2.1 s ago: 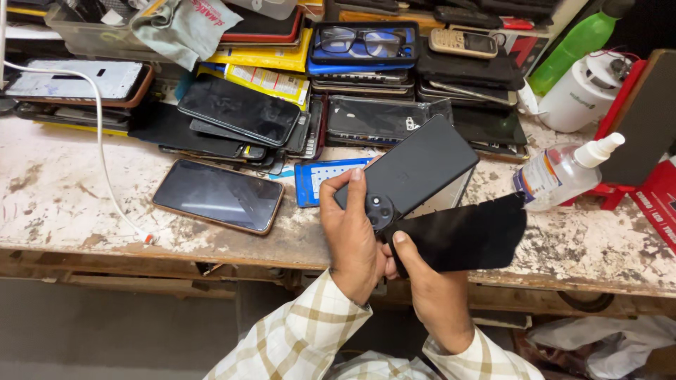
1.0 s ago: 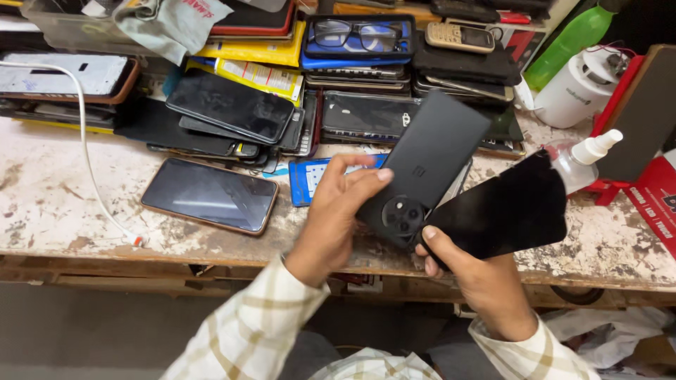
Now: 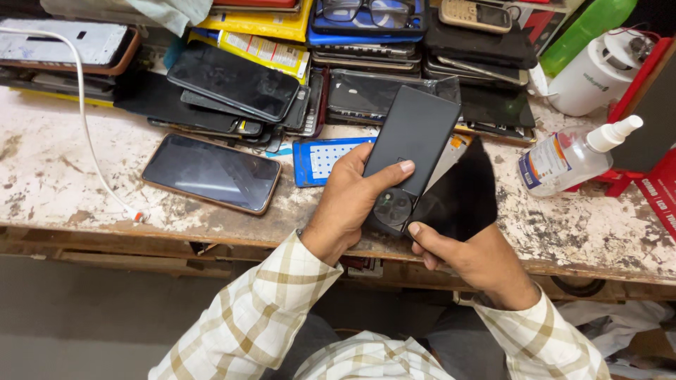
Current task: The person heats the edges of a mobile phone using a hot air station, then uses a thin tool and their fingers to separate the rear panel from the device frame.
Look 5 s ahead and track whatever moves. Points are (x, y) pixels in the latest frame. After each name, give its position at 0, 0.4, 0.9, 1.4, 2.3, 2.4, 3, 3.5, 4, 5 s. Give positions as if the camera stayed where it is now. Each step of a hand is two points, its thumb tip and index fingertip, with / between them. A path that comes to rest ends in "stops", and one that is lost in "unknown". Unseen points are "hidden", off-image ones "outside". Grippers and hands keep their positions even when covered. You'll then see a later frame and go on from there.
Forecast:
dark grey smartphone with round camera module: (410, 160) (404, 159) (361, 140) (375, 180) (410, 227) (410, 229) (413, 234) (411, 222) (412, 216) (407, 216)
thin black flexible prying sheet: (458, 197) (474, 180) (560, 166) (497, 162) (503, 156) stops
left hand: (408, 164)/(409, 150) (403, 164)/(406, 147) (370, 141)/(366, 120) (328, 150)/(405, 157) (392, 209)/(437, 200) (395, 206)/(439, 202) (423, 218)/(433, 210) (428, 207)/(436, 199) (431, 199)/(433, 191) (439, 196)/(428, 202)
right hand: (414, 228)/(419, 224) (415, 224)/(416, 219) (465, 202)/(462, 213) (480, 203)/(509, 195) (469, 187)/(474, 164) (463, 184)/(470, 161) (454, 201)/(469, 181) (464, 182)/(465, 165) (460, 191)/(459, 181) (470, 182)/(460, 168)

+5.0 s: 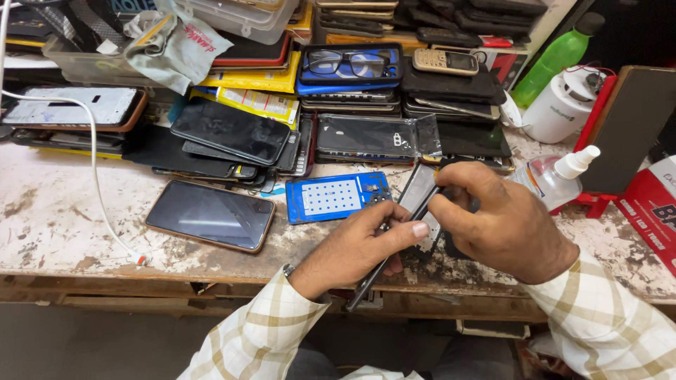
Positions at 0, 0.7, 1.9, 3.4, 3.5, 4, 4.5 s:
dark grey smartphone with round camera module: (394, 248) (393, 250) (377, 243) (382, 243) (382, 244) (377, 236) (367, 237)
left hand: (421, 228)/(414, 233) (413, 224)/(409, 242) (388, 211)/(400, 244) (392, 208)/(401, 242) (392, 208)/(402, 240) (371, 188)/(415, 217) (334, 191)/(393, 200)
right hand: (450, 213)/(437, 202) (443, 216)/(435, 211) (440, 211)/(433, 191) (439, 225)/(436, 217) (438, 225)/(435, 216) (439, 206)/(439, 188) (472, 214)/(476, 207)

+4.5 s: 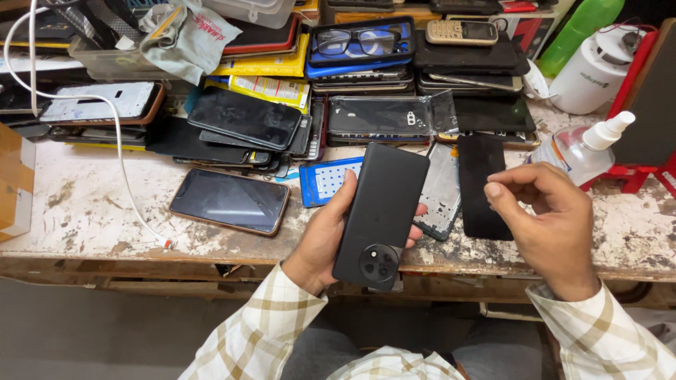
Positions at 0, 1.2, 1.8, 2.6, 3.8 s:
dark grey smartphone with round camera module: (381, 216) (375, 222) (378, 227) (371, 224) (353, 199)
left hand: (347, 171)/(408, 179) (337, 185)/(398, 187) (334, 185)/(399, 191) (322, 180)/(395, 187) (361, 192)/(339, 167)
right hand: (491, 191)/(496, 182) (517, 260)/(543, 225) (372, 226)/(414, 136) (446, 201)/(459, 162) (457, 215)/(497, 164)

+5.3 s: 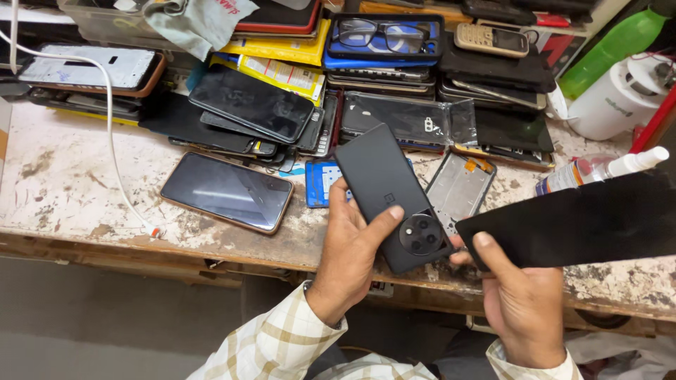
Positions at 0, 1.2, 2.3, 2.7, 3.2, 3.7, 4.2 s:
dark grey smartphone with round camera module: (393, 198) (386, 213) (384, 219) (383, 219) (385, 220) (390, 226) (381, 209)
thin black flexible prying sheet: (570, 224) (568, 240) (546, 255) (532, 255) (520, 194) (515, 200) (500, 214)
left hand: (396, 210)/(367, 171) (393, 212)/(371, 180) (397, 223)/(371, 187) (397, 224)/(369, 187) (398, 223)/(374, 187) (401, 222)/(379, 185) (389, 203)/(373, 175)
right hand: (479, 233)/(478, 219) (456, 246)/(455, 233) (437, 241)/(443, 239) (435, 242)/(443, 238) (435, 245)/(442, 241) (433, 254)/(444, 249) (427, 262)/(434, 260)

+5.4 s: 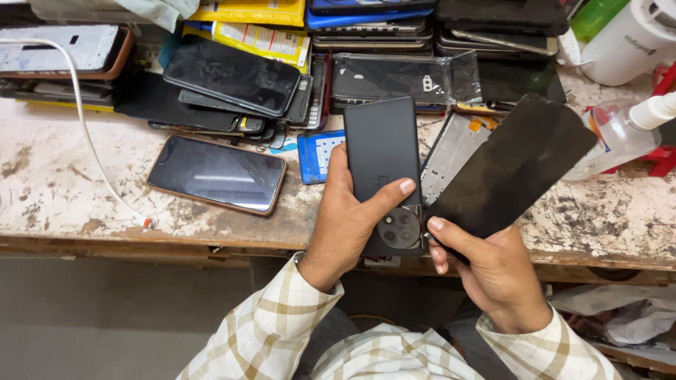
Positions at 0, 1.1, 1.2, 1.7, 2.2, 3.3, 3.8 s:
dark grey smartphone with round camera module: (384, 177) (373, 183) (371, 192) stops
thin black flexible prying sheet: (510, 172) (488, 170) (478, 174) (483, 176) (490, 176) (470, 185) (497, 195)
left hand: (408, 186)/(381, 142) (325, 141)/(411, 160) (316, 142)/(407, 163) (315, 144)/(400, 154) (307, 141)/(396, 152) (309, 145)/(397, 146) (303, 147)/(392, 144)
right hand: (435, 224)/(440, 214) (423, 236)/(418, 208) (424, 235)/(417, 196) (416, 239)/(414, 214) (418, 235)/(420, 230) (426, 236)/(418, 216) (422, 246)/(424, 241)

